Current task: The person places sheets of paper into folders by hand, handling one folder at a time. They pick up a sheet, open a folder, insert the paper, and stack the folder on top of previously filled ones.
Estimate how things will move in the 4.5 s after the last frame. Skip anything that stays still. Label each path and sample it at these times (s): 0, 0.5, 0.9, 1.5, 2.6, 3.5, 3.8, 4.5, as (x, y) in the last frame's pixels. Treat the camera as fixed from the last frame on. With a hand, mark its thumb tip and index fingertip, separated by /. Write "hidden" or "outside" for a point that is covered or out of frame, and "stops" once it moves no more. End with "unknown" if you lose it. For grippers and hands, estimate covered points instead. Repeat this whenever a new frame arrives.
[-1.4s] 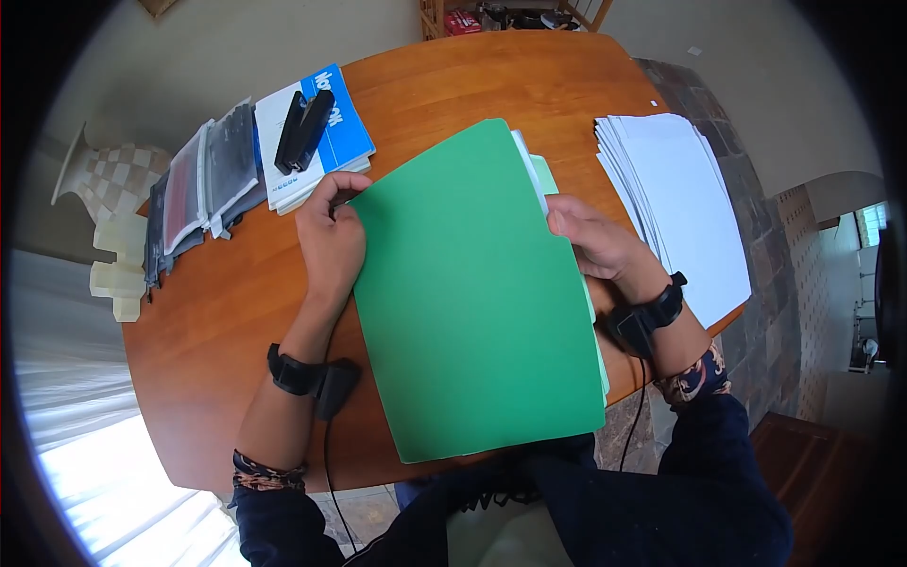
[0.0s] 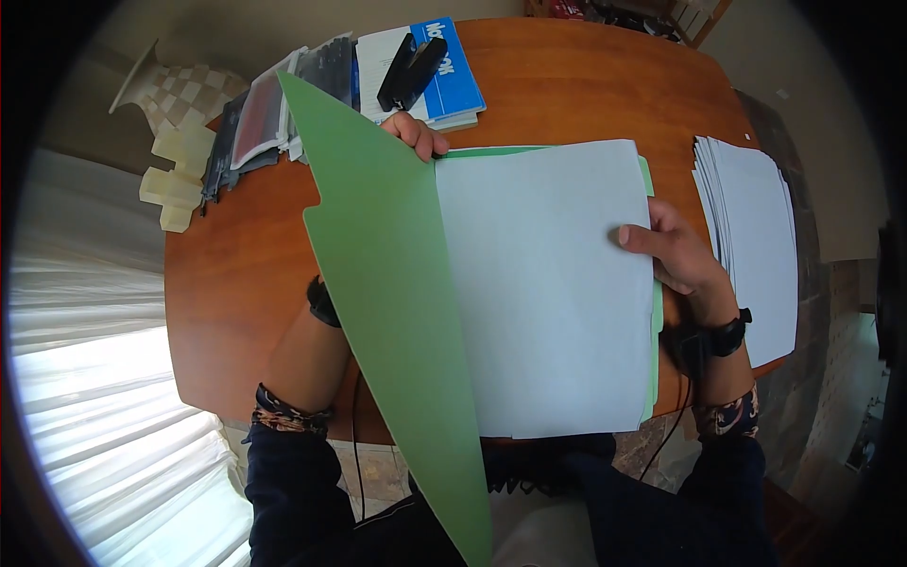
green file folder: (408, 312) (416, 312) (422, 308) (407, 304) (423, 307) (440, 302) stops

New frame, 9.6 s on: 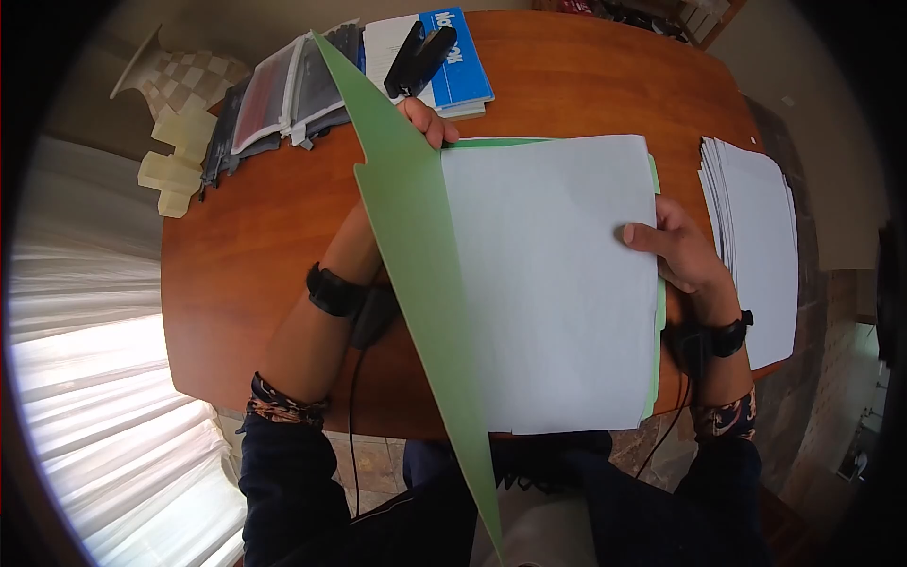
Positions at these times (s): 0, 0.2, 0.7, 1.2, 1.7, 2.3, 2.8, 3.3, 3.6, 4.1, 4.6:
green file folder: (431, 298) (431, 298) (431, 298) (430, 299) (429, 299) (408, 288) (473, 299) (459, 295) (457, 292) (455, 307) (422, 295)
white sheet of paper: (556, 283) (555, 284) (555, 284) (556, 285) (556, 285) (569, 276) (768, 262) (758, 258) (755, 245) stops
left hand: (419, 132)/(422, 129) (421, 134)/(415, 136) (420, 132)/(421, 130) (417, 133)/(422, 129) (418, 134)/(421, 132) (420, 128)/(420, 131) (422, 151)/(443, 137) (418, 137)/(433, 127) (418, 136)/(429, 129) (397, 119)/(417, 124) (322, 147)/(329, 155)
right hand: (621, 231)/(605, 208) (622, 231)/(605, 210) (622, 230)/(605, 209) (622, 231)/(604, 209) (620, 231)/(604, 208) (637, 224)/(622, 209) (805, 224)/(804, 218) (794, 228)/(797, 222) (801, 227)/(807, 218) (684, 152)/(671, 150) (655, 158)/(641, 152)

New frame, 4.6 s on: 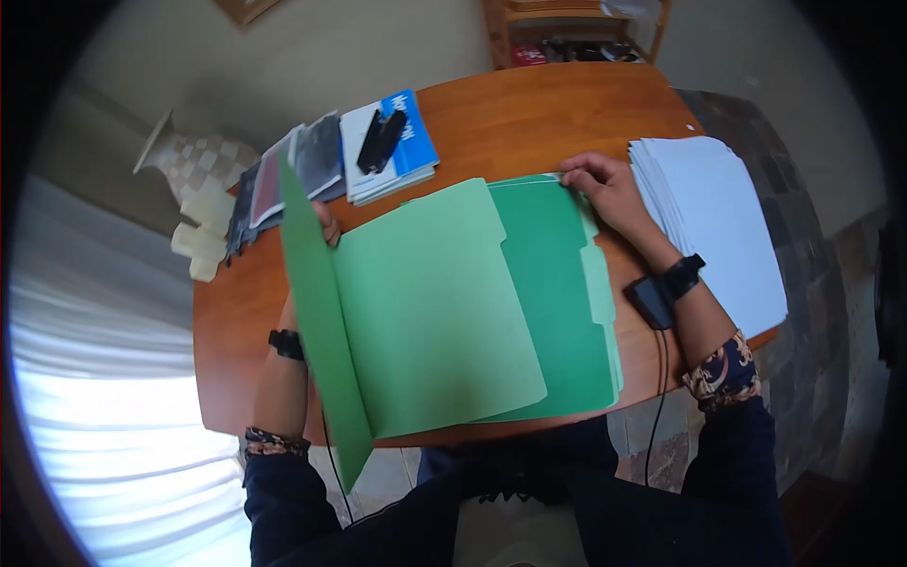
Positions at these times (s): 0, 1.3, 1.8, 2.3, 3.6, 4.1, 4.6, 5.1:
green file folder: (397, 319) (333, 272) stops
green file folder: (556, 298) (556, 298) (491, 295) (495, 293) (501, 288) stops
left hand: (315, 216)/(321, 222) (396, 220)/(409, 211) (425, 204)/(434, 189) stops
right hand: (575, 173)/(563, 172) (583, 196)/(583, 214) (578, 198)/(567, 206) (575, 205)/(565, 209) (579, 206)/(563, 206) (583, 204)/(565, 201) (582, 204)/(562, 203) (589, 191)/(559, 191)

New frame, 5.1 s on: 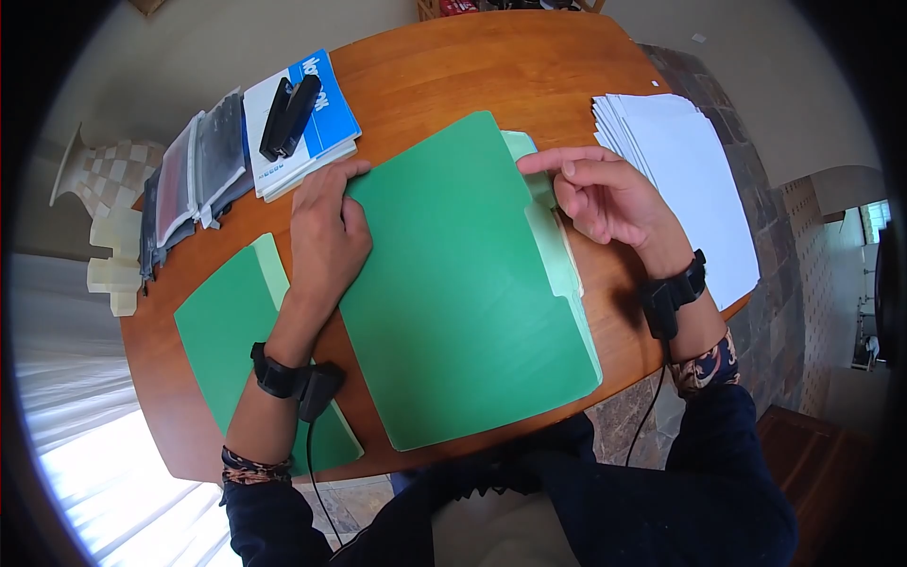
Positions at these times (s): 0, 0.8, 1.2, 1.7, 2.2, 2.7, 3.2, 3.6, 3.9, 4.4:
green file folder: (458, 288) (325, 344) (314, 348) (325, 351) (332, 342) (338, 356) (345, 357) (358, 335) (354, 349) (358, 349)
white sheet of paper: hidden (458, 292) (456, 294) (452, 308) (446, 307) (464, 285) (464, 290) (470, 295) (470, 295) (466, 286)
left hand: (340, 199)/(361, 165) (294, 200)/(304, 190) (276, 214)/(297, 195) (284, 203)/(302, 198) (294, 188)/(306, 201) (277, 216)/(298, 200) (280, 228)/(296, 206) (313, 191)/(329, 202) (300, 189)/(319, 195) (309, 196)/(341, 185)
right hand: (567, 165)/(526, 164) (560, 180)/(538, 187) (553, 193)/(528, 196) (545, 204)/(516, 205) (539, 213)/(508, 206) (543, 190)/(526, 190) (541, 201)/(520, 196) (534, 229)/(509, 225) (532, 228)/(502, 212) (540, 199)/(510, 178)

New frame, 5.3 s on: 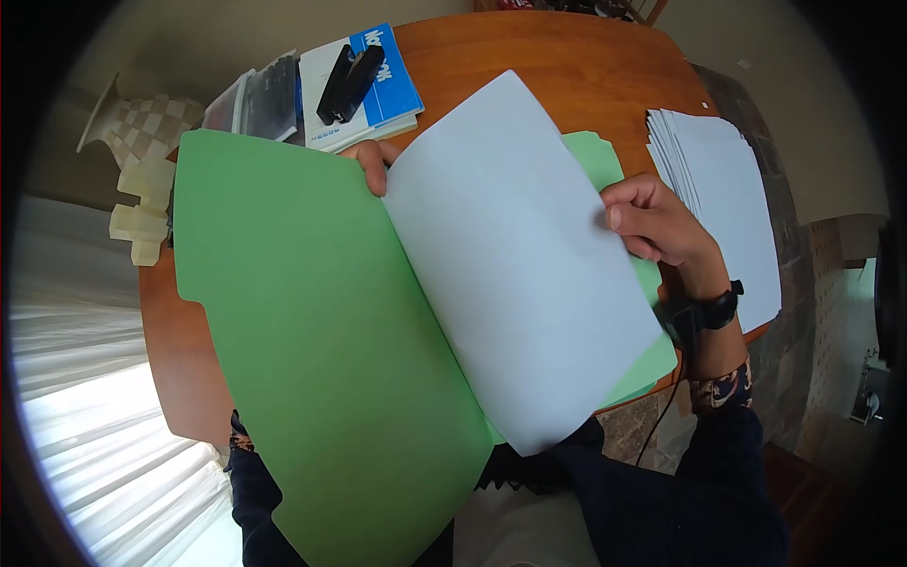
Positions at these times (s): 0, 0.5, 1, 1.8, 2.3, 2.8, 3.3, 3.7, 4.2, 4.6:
green file folder: (385, 333) (388, 324) (399, 323) (392, 325) (294, 367) (280, 348) (273, 324) stops
white sheet of paper: (522, 266) (532, 270) (563, 223) (577, 191) (572, 180) (572, 179) (572, 181) (588, 173) (710, 202) (702, 217)
left hand: (361, 170)/(398, 167) (352, 169)/(386, 178) (350, 168)/(373, 172) (343, 176)/(367, 180) (202, 187)/(221, 204) (216, 256)/(223, 258) (222, 241)/(227, 222) (454, 215)/(441, 158) (465, 217)/(455, 156) (465, 221)/(458, 161)
right hand: (603, 219)/(596, 229) (597, 243)/(581, 236) (617, 172)/(607, 172) (630, 158)/(619, 156) (636, 152)/(624, 151) (635, 150)/(624, 147) (635, 151)/(621, 145) (648, 148)/(630, 146) (740, 196)/(737, 185) (741, 197)/(740, 195)

